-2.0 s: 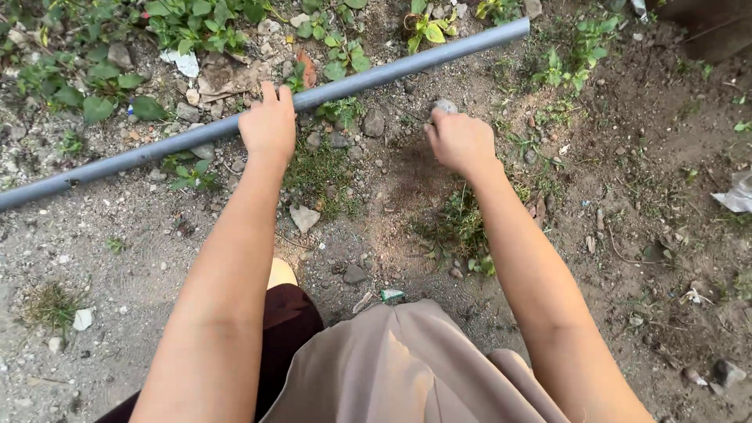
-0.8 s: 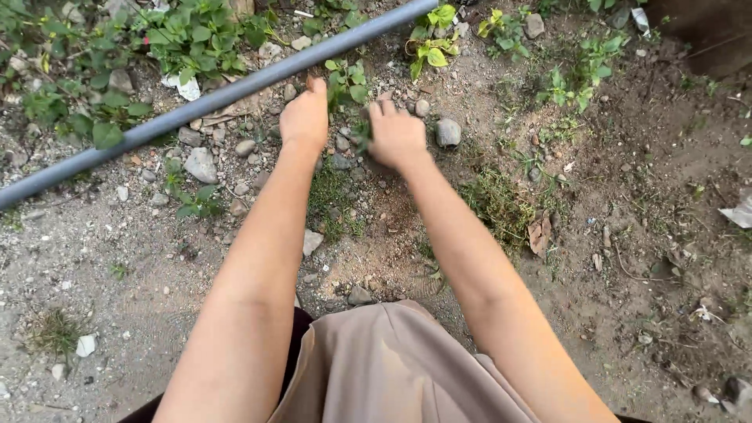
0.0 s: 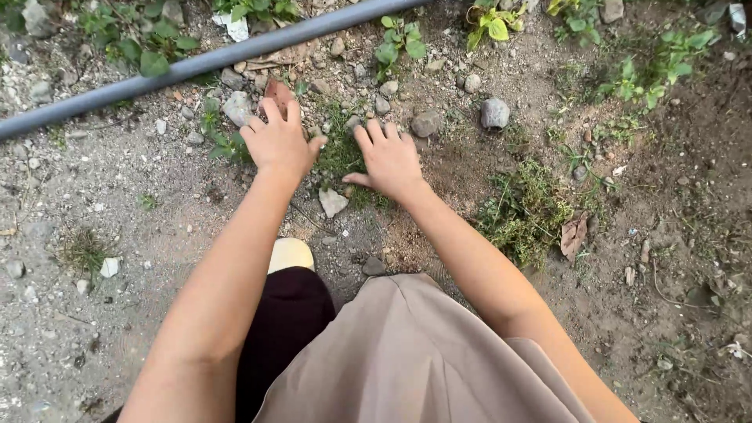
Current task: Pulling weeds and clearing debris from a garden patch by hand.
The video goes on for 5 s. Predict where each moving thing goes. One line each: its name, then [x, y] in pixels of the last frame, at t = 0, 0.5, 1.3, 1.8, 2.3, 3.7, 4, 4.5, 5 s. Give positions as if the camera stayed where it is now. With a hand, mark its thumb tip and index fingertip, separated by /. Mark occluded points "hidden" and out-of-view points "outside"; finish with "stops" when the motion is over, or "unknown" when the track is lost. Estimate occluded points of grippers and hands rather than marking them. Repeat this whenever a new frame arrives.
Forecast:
reddish dry leaf: [277, 94] [296, 81] stops
fine grassy weed clump: [341, 155] [350, 163] [372, 131] [361, 135] [367, 148] [342, 143] [372, 119] [418, 90] [332, 140]
left hand: [316, 135]/[278, 84] [348, 189]/[347, 132] [360, 160]/[366, 146] [369, 158]/[350, 141] [350, 169]/[351, 156] [325, 133]/[313, 126] [345, 159]/[313, 139] [304, 100]/[294, 106] [326, 164]/[308, 154]
right hand: [345, 184]/[357, 130] [368, 166]/[354, 140] [389, 155]/[392, 124] [383, 157]/[381, 132] [369, 183]/[376, 127] [370, 140]/[373, 129] [388, 128]/[398, 122] [414, 104]/[429, 91] [347, 141]/[351, 137]

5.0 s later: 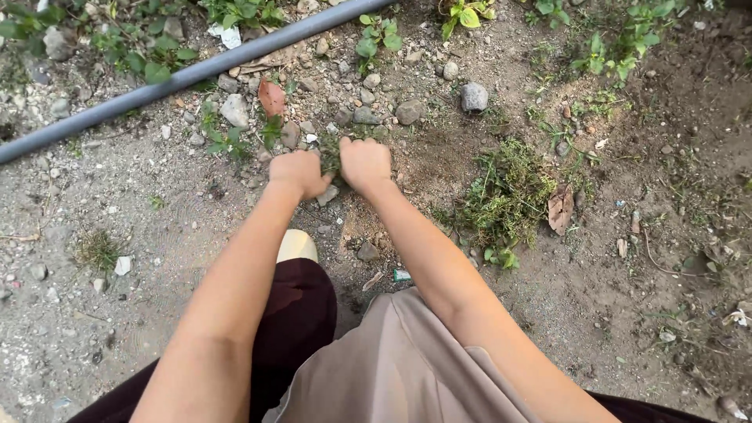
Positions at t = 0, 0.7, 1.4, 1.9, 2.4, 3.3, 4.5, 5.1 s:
gray PVC pipe: [188, 78] [188, 78] [188, 78] [188, 78] outside outside stops
fine grassy weed clump: [333, 155] [493, 152] hidden hidden hidden hidden hidden hidden
small round-leaved green weed: [377, 35] [377, 35] [377, 35] [377, 35] outside hidden hidden hidden
yellow-green leafy weed: [466, 13] [466, 13] [466, 13] [466, 13] [466, 13] outside [558, 147] [558, 147]
left hand: [329, 178]/[312, 171] [366, 178]/[362, 179] [356, 27]/[355, 12] [390, 42]/[394, 46] [369, 29]/outside outside/[427, 6] [498, 35]/[492, 23] [464, 45]/[459, 35]
right hand: [348, 155]/[351, 150] [500, 157]/[499, 159] [382, 80]/[421, 44] [471, 64]/[470, 57] [429, 16]/[453, 6] [476, 12]/outside [515, 24]/[548, 15] [535, 50]/[537, 60]

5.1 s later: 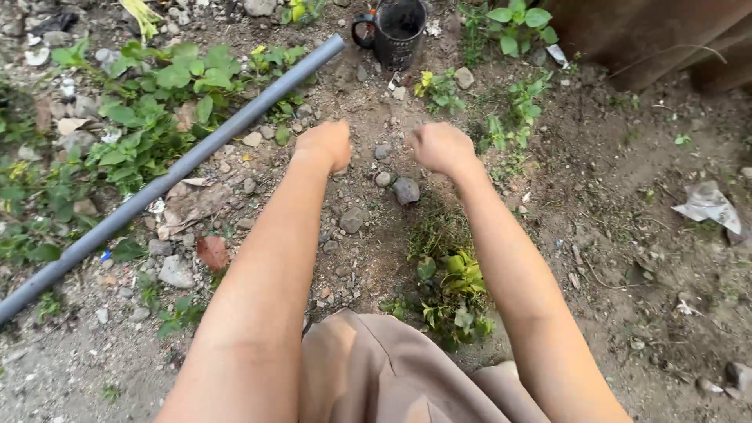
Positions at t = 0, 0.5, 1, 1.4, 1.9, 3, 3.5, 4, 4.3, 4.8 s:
small yellow-tipped weed: [437, 88] [444, 72] hidden hidden hidden hidden hidden hidden hidden hidden
slender light green weed: [517, 114] [517, 114] [517, 114] [505, 90] [511, 100] [511, 100] [507, 118] hidden hidden hidden
left hand: [346, 151]/[339, 139] [369, 150]/[363, 133] [369, 154]/[362, 140] [373, 141]/[376, 124] [371, 135]/[364, 117] [389, 136]/[380, 116] [352, 135]/[345, 119] [385, 138]/[381, 117] [355, 148]/[348, 128] [352, 146]/[340, 130]
right hand: [413, 141]/[419, 145] [421, 95]/[433, 74] [405, 129]/[410, 135] [459, 129]/[479, 107] [412, 211]/[410, 185] [472, 139]/[476, 99] [497, 114]/[506, 120] [454, 143]/[478, 132] [466, 128]/[472, 138] [420, 106]/[451, 92]

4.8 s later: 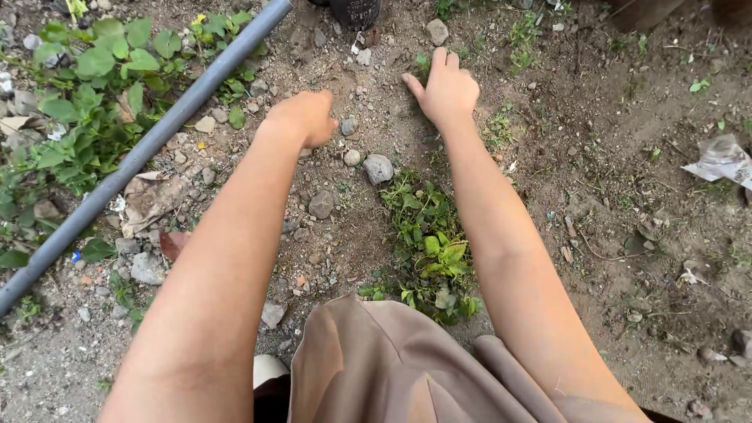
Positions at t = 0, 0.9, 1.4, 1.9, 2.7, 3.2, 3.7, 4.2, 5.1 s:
left hand: [334, 127]/[322, 111] [327, 116]/[316, 97] [327, 114]/[316, 90] [317, 111]/[307, 90] [333, 106]/[321, 83] [345, 106]/[334, 83] [312, 132]/[301, 115] [319, 138]/[310, 120] [338, 120]/[328, 97]
right hand: [409, 76]/[443, 58] [455, 119]/[456, 121] [458, 94]/[475, 93] [469, 98]/[474, 101] [403, 155]/[414, 153] [496, 126]/[505, 125] [526, 132]/[530, 141] [499, 133]/[516, 110] [531, 150]/[537, 156]

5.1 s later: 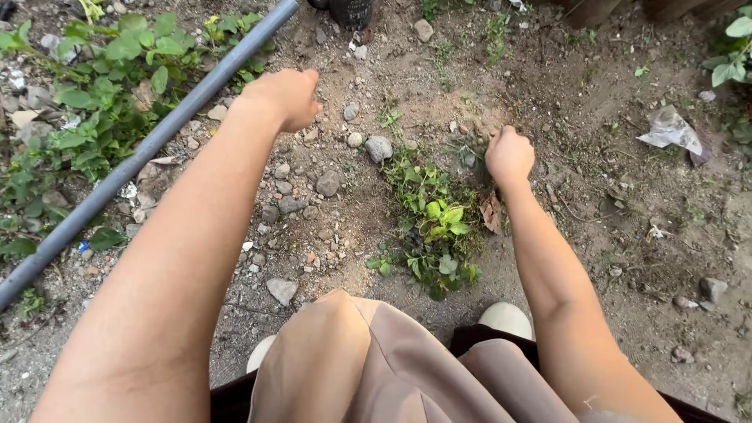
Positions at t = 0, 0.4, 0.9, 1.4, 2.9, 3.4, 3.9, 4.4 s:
chunky gray stone: [378, 148] [378, 148] [378, 148] [378, 148] [378, 148] [371, 147] [389, 93] [404, 47]
left hand: [319, 112]/[307, 92] [325, 108]/[317, 88] [359, 118]/[353, 97] [427, 147]/[417, 131] [453, 160]/[451, 157] [367, 161]/[369, 135] [438, 125]/[412, 99] outside
right hand: [496, 134]/[502, 140] [453, 134]/[466, 138] [454, 159]/[486, 151] [492, 135]/[493, 141] [471, 175]/[481, 161] [392, 164]/[385, 142] [473, 187]/[472, 173] outside

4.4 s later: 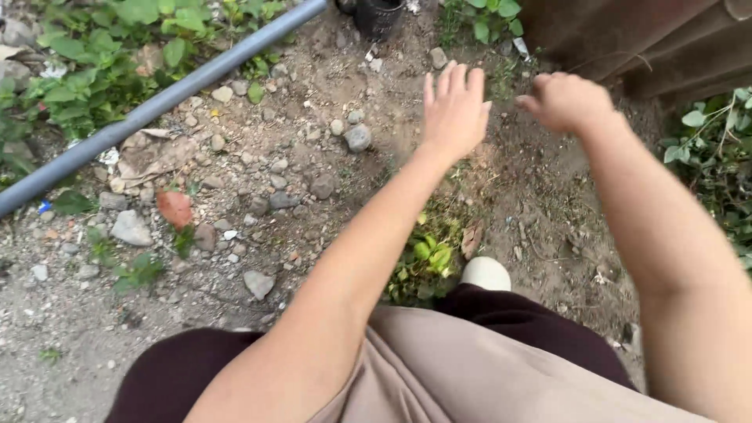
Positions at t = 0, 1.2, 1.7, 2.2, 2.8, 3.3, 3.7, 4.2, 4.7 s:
broad-leaved green plant: [493, 16] [493, 16] [493, 16] [493, 16] [493, 16] [493, 16] outside [500, 5] outside
left hand: [486, 102]/[474, 69] [441, 79]/[433, 66] [456, 84]/[442, 81] [408, 164]/[390, 155] [411, 46]/[398, 30] [421, 13]/outside [421, 26]/[419, 25] [416, 89]/[406, 91] [372, 85]/[362, 92]
right hand: [516, 102]/[541, 93] [448, 115]/[448, 111] [483, 114]/[492, 113] [436, 110]/[444, 113] [416, 99]/[423, 101] [464, 18]/outside [457, 10]/[469, 18] [457, 34]/[471, 32] outside/[469, 9]

